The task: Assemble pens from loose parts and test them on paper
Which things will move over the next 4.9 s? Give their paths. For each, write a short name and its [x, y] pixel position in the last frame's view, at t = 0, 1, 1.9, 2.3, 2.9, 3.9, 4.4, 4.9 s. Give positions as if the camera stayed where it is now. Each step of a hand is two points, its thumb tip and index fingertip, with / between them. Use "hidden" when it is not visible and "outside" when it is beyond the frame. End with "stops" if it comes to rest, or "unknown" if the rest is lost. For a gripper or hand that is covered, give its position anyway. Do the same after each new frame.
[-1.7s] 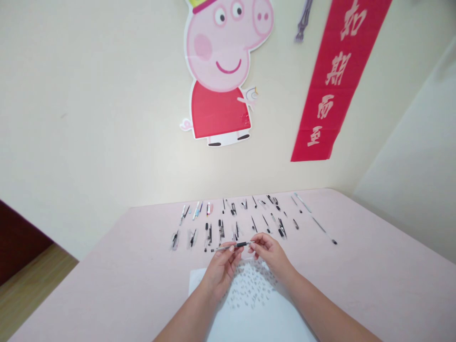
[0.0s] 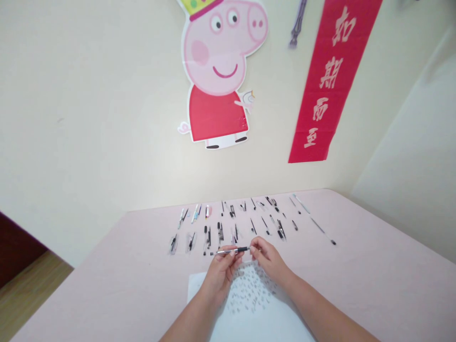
clear pen with black grip: [232, 251] [232, 251] [232, 250] [233, 256] [261, 246] [258, 277] [263, 294] [263, 296]
left hand: [237, 252]/[235, 249] [238, 251]/[235, 249] [238, 252]/[236, 249] [242, 257]/[242, 255] [238, 263]/[238, 246] [230, 257]/[229, 245] stops
right hand: [250, 247]/[252, 252] [252, 245]/[251, 247] [252, 246]/[250, 251] [249, 256]/[244, 248] [257, 247]/[256, 248] [241, 295]/[240, 291] [253, 313]/[246, 310] [256, 314]/[248, 315]

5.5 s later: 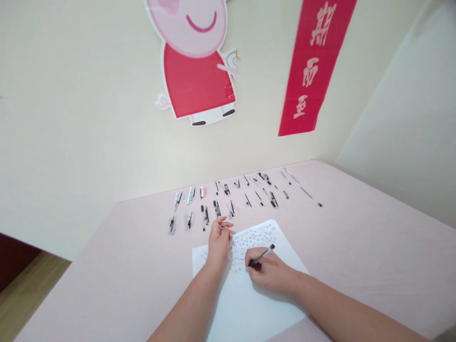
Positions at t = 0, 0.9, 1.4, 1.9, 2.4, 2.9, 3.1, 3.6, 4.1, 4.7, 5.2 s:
clear pen with black grip: [261, 256] [261, 256] [262, 255] [272, 250] [257, 252] [251, 250] [245, 244] [235, 226] [229, 222] [231, 226] [234, 226]
clear pen cap with black clip: [286, 195] [286, 195] [286, 195] [286, 195] [286, 195] [286, 195] [286, 195] [286, 195] [286, 195] [288, 194] [261, 198]
left hand: [229, 228]/[226, 218] [229, 227]/[226, 218] [229, 228]/[227, 218] [229, 228]/[228, 219] [237, 230]/[239, 226] [242, 230]/[246, 234] [247, 232]/[249, 236] [237, 223]/[239, 225] [234, 223]/[232, 220] [237, 226]/[235, 223] [238, 227]/[236, 223]
right hand: [256, 270]/[248, 273] [257, 270]/[249, 273] [257, 270]/[250, 272] [254, 245]/[248, 243] [257, 240]/[247, 226] [255, 237]/[248, 222] [252, 233]/[245, 217] [254, 214]/[244, 199] [288, 200]/[282, 193] [283, 201]/[282, 197] [264, 199]/[263, 199]

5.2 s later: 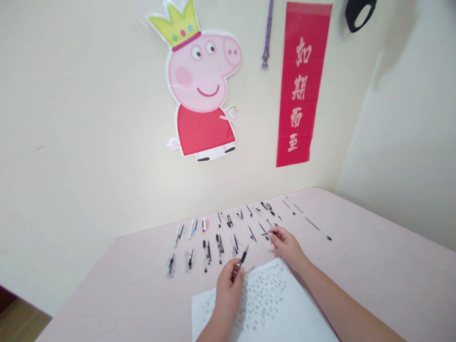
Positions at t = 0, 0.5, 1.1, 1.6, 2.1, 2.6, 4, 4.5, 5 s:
clear pen cap with black clip: [266, 234] [260, 242] [256, 247] [254, 252] [253, 254] [251, 254] [251, 251] [245, 244] [223, 250]
left hand: [244, 268]/[242, 263] [245, 272]/[246, 266] [244, 273]/[247, 266] [246, 271]/[248, 267] [245, 270]/[247, 271] [244, 269]/[248, 269] [245, 269]/[247, 269] [240, 263]/[245, 268] [239, 261]/[238, 271]
right hand: [269, 234]/[268, 234] [261, 240]/[262, 243] [257, 246]/[258, 246] [255, 249]/[253, 251] [254, 249]/[250, 252] [254, 251]/[250, 254] [254, 248]/[247, 246] [249, 256]/[253, 260] [246, 277]/[247, 272]

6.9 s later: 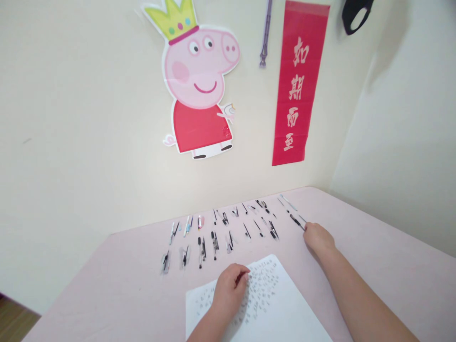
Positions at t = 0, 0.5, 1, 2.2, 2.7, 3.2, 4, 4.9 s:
clear pen barrel with black grip: [274, 229] [274, 229] [274, 229] [272, 229] [243, 246] [230, 257] [224, 258] [216, 256]
left hand: [245, 276]/[250, 274] [245, 277]/[250, 274] [244, 277]/[250, 276] [239, 266]/[240, 262] [239, 261]/[240, 259] [235, 257]/[237, 262] [232, 257]/[231, 256] [225, 255]/[222, 253]
right hand: [311, 233]/[305, 233] [293, 226]/[291, 227] [274, 234]/[273, 235] [273, 234]/[275, 237] [254, 249]/[254, 252] [242, 265]/[243, 266] [279, 233]/[279, 233] [281, 234]/[282, 237]

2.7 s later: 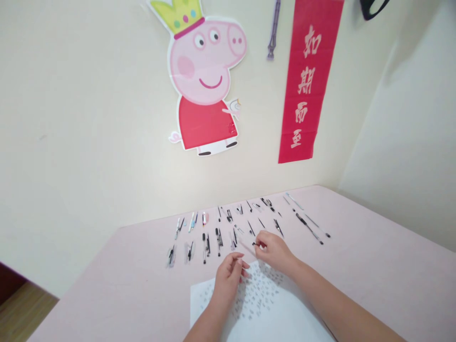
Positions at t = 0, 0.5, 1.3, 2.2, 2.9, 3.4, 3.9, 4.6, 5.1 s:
clear pen barrel with black grip: [247, 243] [234, 254] [228, 254] [220, 252] [213, 253] [213, 252] [215, 250] [226, 253] [226, 253]
thin black ink refill: [279, 228] [279, 228] [279, 228] [281, 228] [253, 244] [253, 249] [253, 251] [235, 254] [231, 253]
left hand: [243, 259]/[244, 257] [240, 254]/[241, 260] [236, 254]/[235, 253] [229, 252]/[227, 250] [222, 250]/[221, 249] [220, 250]/[219, 250] [224, 248]/[223, 249] [236, 254]/[232, 250] [237, 254]/[233, 251]
right hand: [259, 247]/[259, 249] [246, 263]/[247, 264] [284, 232]/[284, 232] [286, 232]/[288, 236] [266, 249]/[268, 250] [266, 253]/[268, 254] [267, 253]/[269, 254] [247, 253]/[250, 257] [247, 248]/[249, 258]

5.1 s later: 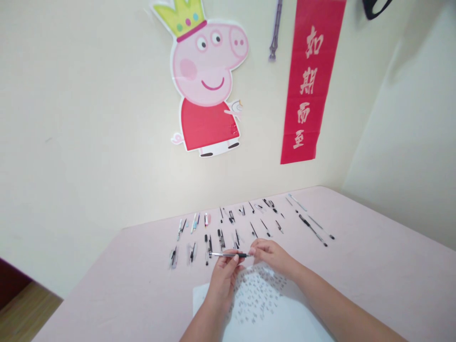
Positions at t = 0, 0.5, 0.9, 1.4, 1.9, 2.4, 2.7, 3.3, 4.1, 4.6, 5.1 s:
small pen tip cone: hidden hidden hidden [280, 229] [258, 238] [252, 248] [250, 250] [248, 251] stops
right hand: [250, 250]/[252, 260] [273, 233]/[270, 232] [285, 231]/[283, 230] [283, 230]/[282, 232] [259, 240]/[259, 240] [252, 251]/[253, 250] [251, 253]/[251, 251] [249, 254]/[249, 252] stops

